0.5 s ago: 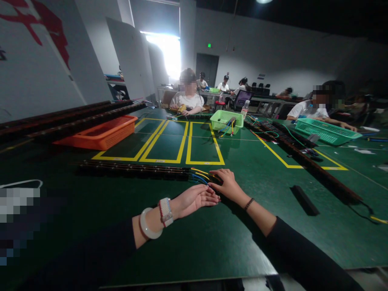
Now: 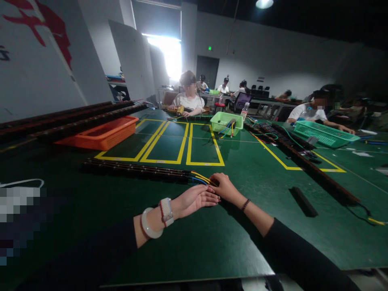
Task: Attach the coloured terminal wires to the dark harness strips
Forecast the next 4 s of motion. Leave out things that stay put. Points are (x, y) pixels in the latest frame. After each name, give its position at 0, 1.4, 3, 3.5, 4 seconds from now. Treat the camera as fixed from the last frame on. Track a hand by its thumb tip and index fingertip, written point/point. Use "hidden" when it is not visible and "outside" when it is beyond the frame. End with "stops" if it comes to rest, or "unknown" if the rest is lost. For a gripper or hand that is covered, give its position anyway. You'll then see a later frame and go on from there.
dark harness strip with coloured wires: (147, 171) (142, 175) (209, 129) (216, 128) (210, 119)
left hand: (208, 187)/(214, 192) (210, 190)/(215, 190) (215, 192)/(221, 201) stops
right hand: (208, 186)/(210, 184) (191, 169)/(192, 167) (221, 133)/(217, 138) (221, 129)/(217, 131) (209, 114)/(211, 114)

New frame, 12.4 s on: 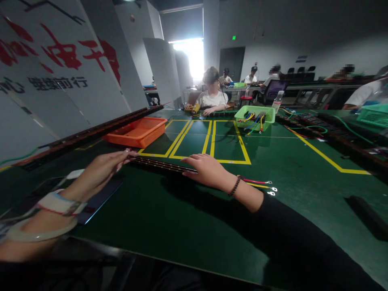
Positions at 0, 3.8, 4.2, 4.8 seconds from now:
dark harness strip with coloured wires: (173, 167) (164, 167) stops

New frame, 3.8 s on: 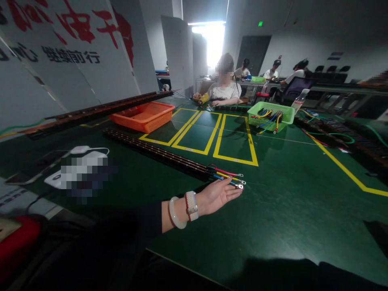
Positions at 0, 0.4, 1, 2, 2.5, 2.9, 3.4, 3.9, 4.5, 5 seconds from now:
left hand: (232, 179)/(237, 182) (233, 181)/(237, 181) (233, 183)/(236, 181) (230, 175)/(241, 185) (231, 176)/(239, 181) (230, 175)/(240, 187) (228, 175)/(238, 183) (231, 178)/(240, 184) (237, 187)/(242, 191) (229, 173)/(238, 177)

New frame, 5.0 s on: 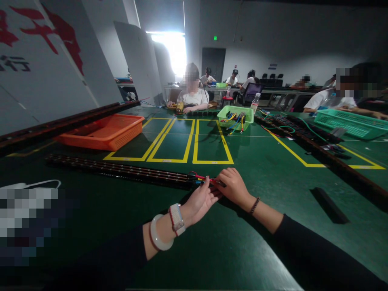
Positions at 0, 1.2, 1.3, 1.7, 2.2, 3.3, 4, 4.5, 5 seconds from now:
left hand: (209, 177)/(218, 179) (209, 177)/(223, 186) (209, 177)/(223, 186) (210, 178)/(219, 182) (208, 178)/(220, 185) (217, 185)/(224, 189) (213, 179)/(221, 180) (207, 176)/(216, 182) (207, 176)/(219, 182)
right hand: (214, 181)/(217, 184) (215, 171)/(217, 174) (215, 172)/(218, 174) (217, 186)/(227, 190) (216, 175)/(224, 179) (217, 181)/(221, 172) (214, 179)/(217, 180) (216, 186)/(212, 184) (216, 182)/(221, 186)

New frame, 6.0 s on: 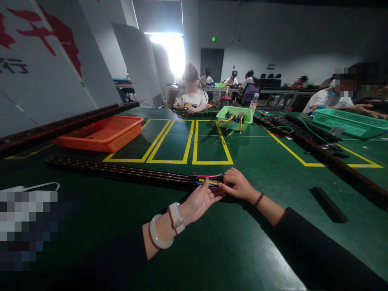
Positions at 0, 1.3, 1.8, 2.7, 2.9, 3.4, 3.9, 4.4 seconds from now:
left hand: (209, 177)/(220, 183) (209, 178)/(217, 182) (216, 186)/(221, 188) (211, 177)/(217, 181) (211, 178)/(216, 182) (209, 176)/(217, 183) stops
right hand: (219, 186)/(228, 189) (216, 188)/(223, 187) (217, 182)/(217, 170) (213, 182)/(213, 184) (214, 185)/(211, 185) (215, 184)/(216, 182) (215, 183)/(219, 184) (215, 182)/(220, 185)

